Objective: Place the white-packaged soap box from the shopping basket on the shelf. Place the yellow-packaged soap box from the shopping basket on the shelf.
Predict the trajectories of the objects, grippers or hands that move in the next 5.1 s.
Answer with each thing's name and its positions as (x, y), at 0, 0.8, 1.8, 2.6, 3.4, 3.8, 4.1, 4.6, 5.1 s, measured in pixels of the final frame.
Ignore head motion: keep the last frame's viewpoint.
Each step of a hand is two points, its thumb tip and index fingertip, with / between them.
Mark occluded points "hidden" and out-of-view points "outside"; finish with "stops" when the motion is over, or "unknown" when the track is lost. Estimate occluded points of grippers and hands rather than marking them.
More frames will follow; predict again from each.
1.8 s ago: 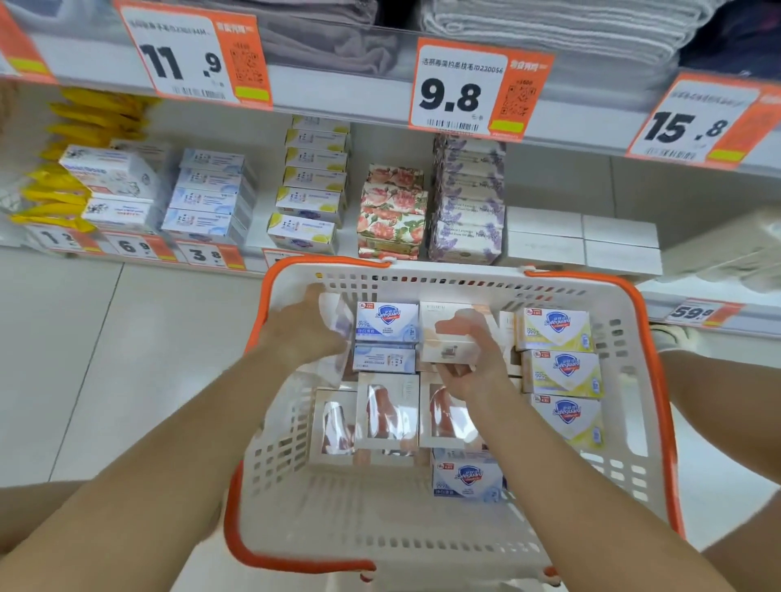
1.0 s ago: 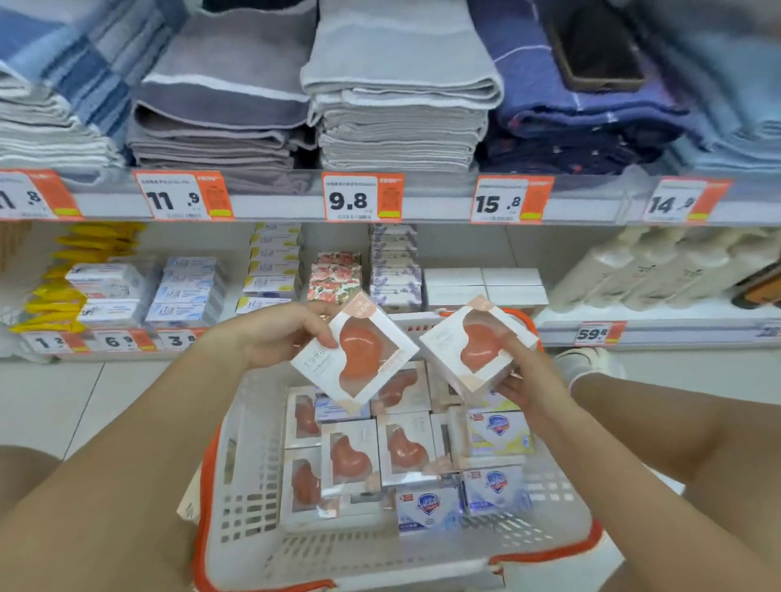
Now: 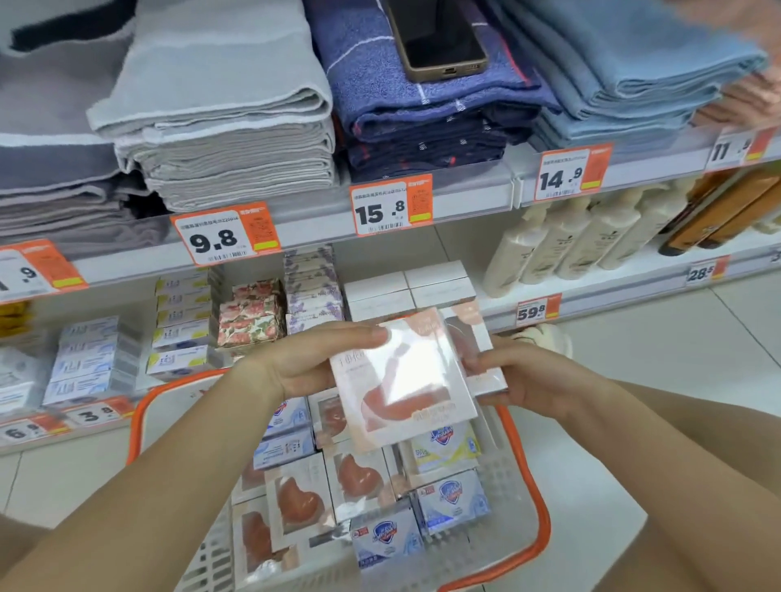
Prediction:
white soap box with pink soap window: (402, 378) (369, 266) stops
white soap box with pink soap window: (473, 348) (451, 250) (428, 256) stops
yellow Safeguard soap box: (431, 399) (431, 399) (431, 399) (431, 399) (431, 399) (431, 399) (425, 401) (411, 409) (321, 396)
yellow Safeguard soap box: (443, 444) (443, 444) (443, 444) (443, 444) (443, 444) (443, 444) (431, 446) (425, 458) (399, 429)
left hand: (393, 351)/(404, 349) (370, 278)/(357, 254) (367, 274)/(357, 255) (403, 307)/(385, 263) (382, 394)/(375, 376) (418, 442)/(417, 419) (413, 406)/(408, 414) (393, 419)/(396, 432) (301, 414)/(307, 414)
right hand: (462, 371)/(445, 356) (463, 264)/(473, 232) (445, 259)/(434, 239) (441, 251)/(437, 244) (426, 387)/(421, 373) (439, 425)/(449, 399) (438, 432)/(442, 409) (421, 476)/(433, 422) (391, 460)/(407, 416)

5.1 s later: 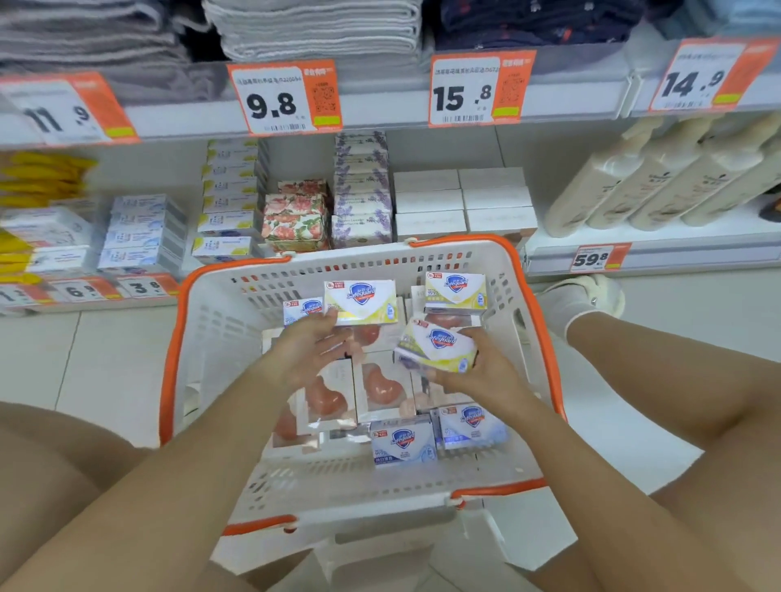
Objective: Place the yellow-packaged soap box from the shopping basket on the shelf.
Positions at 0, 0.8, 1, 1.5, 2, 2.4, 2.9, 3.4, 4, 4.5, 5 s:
yellow Safeguard soap box: (361, 302) (268, 273) (243, 278) (218, 299) (138, 255) (173, 251) (213, 250) (216, 247) (226, 232) (235, 236) (222, 229)
yellow Safeguard soap box: (437, 345) (389, 300) (359, 301) (321, 311) (265, 256) (251, 230) (271, 233) (272, 233) (274, 235) (268, 233) (209, 233)
row of yellow Safeguard soap boxes: (231, 199) (231, 199) (231, 199) (231, 199) (231, 199) (231, 199) (231, 199) (222, 191) (223, 185) (215, 179) (215, 179)
left hand: (340, 315)/(345, 316) (225, 276)/(240, 273) (198, 278)/(207, 277) (191, 313)/(200, 299) (113, 248)/(114, 254) (154, 254)/(142, 245) (195, 261)/(187, 236) (193, 255)/(188, 229) (202, 236)/(192, 217) (207, 234)/(187, 218) (202, 229)/(208, 215)
right hand: (425, 372)/(447, 335) (391, 317)/(390, 304) (365, 301)/(361, 299) (320, 308)/(326, 311) (260, 251)/(276, 242) (240, 220)/(266, 211) (271, 225)/(279, 232) (271, 224)/(281, 231) (270, 223)/(284, 229) (264, 223)/(284, 221) (225, 225)/(237, 208)

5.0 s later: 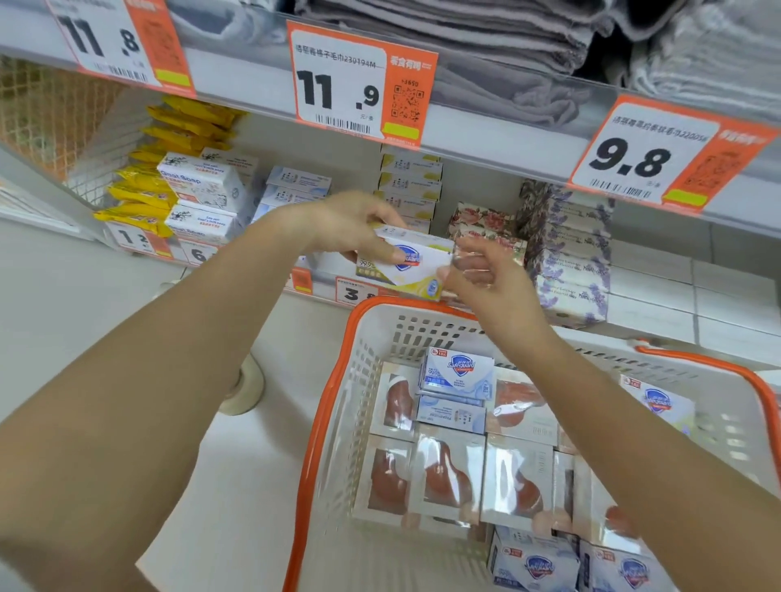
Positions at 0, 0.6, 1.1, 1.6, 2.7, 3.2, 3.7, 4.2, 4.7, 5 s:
yellow Safeguard soap box: (394, 246) (394, 237) (394, 237) (394, 237) (378, 221) (386, 219) (392, 226) (392, 224) (381, 221) (390, 223)
yellow Safeguard soap box: (406, 261) (385, 259) (396, 262) (383, 259) (376, 241) (384, 242) (395, 252) (394, 250) (382, 249) (386, 257)
row of yellow Safeguard soap boxes: (409, 186) (409, 186) (409, 186) (409, 186) (395, 175) (401, 173) (407, 169) (404, 168) stops
left hand: (406, 258)/(410, 238) (374, 275)/(373, 241) (381, 268)/(385, 235) (371, 270)/(342, 234) (379, 245)/(356, 227) (388, 246)/(365, 227) (388, 246)/(363, 221) (387, 250)/(366, 221) (391, 250)/(371, 221) (383, 245)/(375, 211)
right hand: (441, 266)/(453, 243) (450, 323)/(446, 302) (428, 278)/(426, 266) (392, 244)/(411, 225) (378, 255)/(380, 252) (393, 258)/(400, 249) (450, 171)/(417, 187) (455, 172)/(419, 174) (380, 219)/(420, 187) (368, 233)/(430, 205)

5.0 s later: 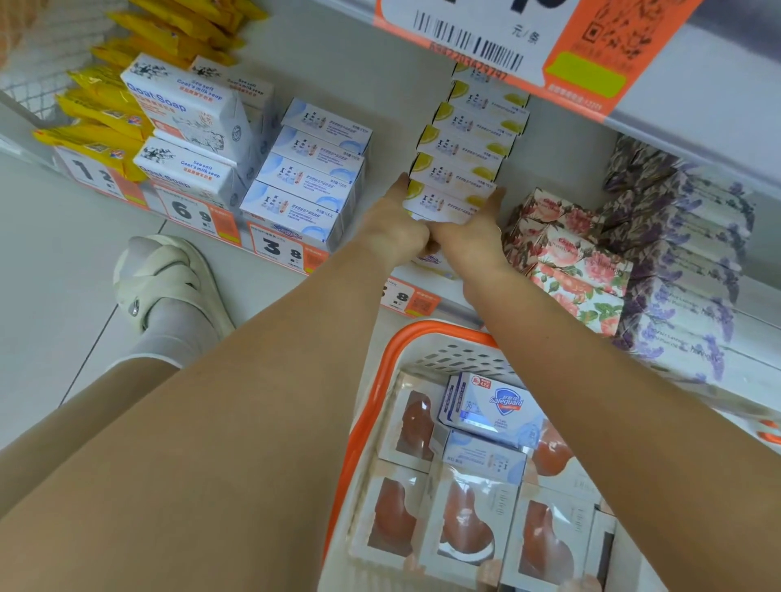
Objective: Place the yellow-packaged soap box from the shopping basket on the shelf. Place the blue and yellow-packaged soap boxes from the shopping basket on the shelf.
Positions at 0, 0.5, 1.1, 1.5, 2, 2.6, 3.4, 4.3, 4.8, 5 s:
yellow Safeguard soap box: (741, 485) (741, 485) (741, 485) (741, 485) (741, 485) (718, 481) (641, 512) (621, 523) (719, 526) (728, 571)
blue Safeguard soap box: (498, 409) (498, 409) (498, 409) (498, 409) (498, 409) (501, 404) (499, 422) (520, 420) (558, 453) (547, 495)
row of yellow Safeguard soap boxes: (471, 127) (470, 129) (471, 129) (467, 148) stops
left hand: (431, 235)/(425, 184) (429, 240)/(422, 182) (430, 244)/(413, 175) (439, 220)/(405, 170) (528, 400)/(557, 372) (514, 471)/(539, 417) (500, 419)/(499, 380) (531, 427)/(503, 409) (554, 477)/(543, 456) (535, 527)/(531, 526)
right hand: (414, 215)/(496, 187) (414, 222)/(494, 185) (422, 214)/(494, 200) (558, 256)/(556, 208) (680, 549)/(658, 529) (747, 541)/outside (657, 575)/(676, 500) (614, 591)/(657, 519) outside outside

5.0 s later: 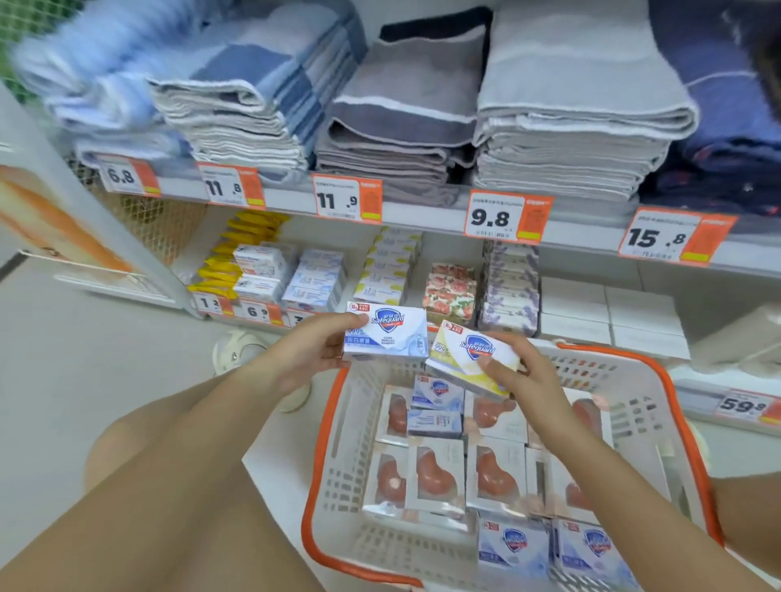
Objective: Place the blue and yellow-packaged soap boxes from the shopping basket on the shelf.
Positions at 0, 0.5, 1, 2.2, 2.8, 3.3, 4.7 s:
yellow Safeguard soap box: (472, 358) (426, 319) (352, 285) (360, 294) (389, 258) (395, 258) (327, 283)
blue Safeguard soap box: (386, 330) (280, 281) (298, 291) (302, 275) stops
row of yellow Safeguard soap boxes: (392, 253) (392, 253) (392, 253) (392, 253) (395, 247) (394, 240) (402, 224)
left hand: (367, 321)/(371, 328) (258, 278)/(272, 280) (281, 282)/(284, 285) (321, 305)/(332, 296) (393, 268)/(387, 246) (399, 283)/(394, 261) (343, 285)/(341, 283)
right hand: (478, 358)/(483, 335) (436, 317)/(446, 301) (371, 294)/(375, 296) (377, 312)/(381, 292) (407, 267)/(419, 255) (414, 264)/(426, 254) (369, 236)/(383, 211)

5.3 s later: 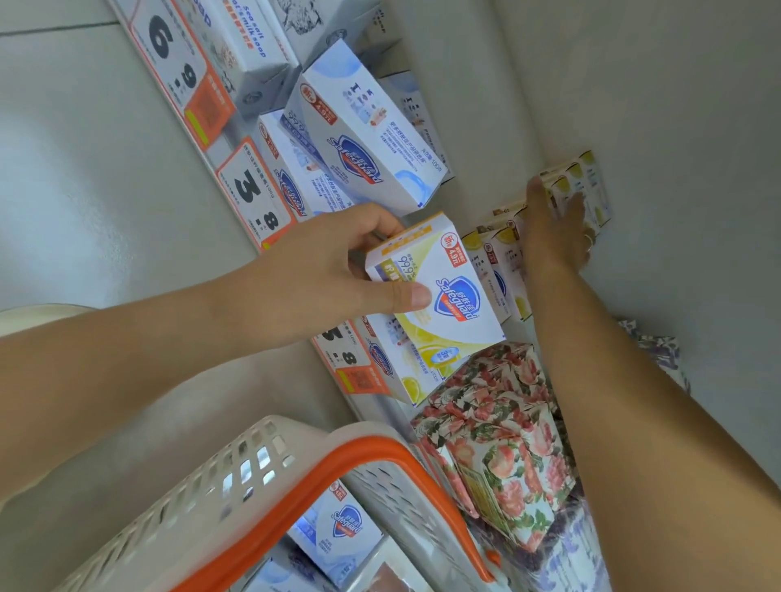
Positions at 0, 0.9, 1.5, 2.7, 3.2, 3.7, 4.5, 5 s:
yellow Safeguard soap box: (437, 293) (439, 287) (440, 285) (441, 288) (441, 288) (456, 318) (473, 305) (478, 299)
row of yellow Safeguard soap boxes: (537, 226) (530, 246) (530, 248) hidden hidden (564, 254) stops
left hand: (438, 299)/(419, 260) (440, 294)/(425, 253) (440, 292)/(425, 251) (439, 296)/(426, 257) (440, 297)/(427, 258) (438, 322)/(437, 272) (434, 196)/(483, 182) outside
right hand: (536, 179)/(581, 192) (558, 173)/(593, 162) (561, 153)/(585, 174) unknown

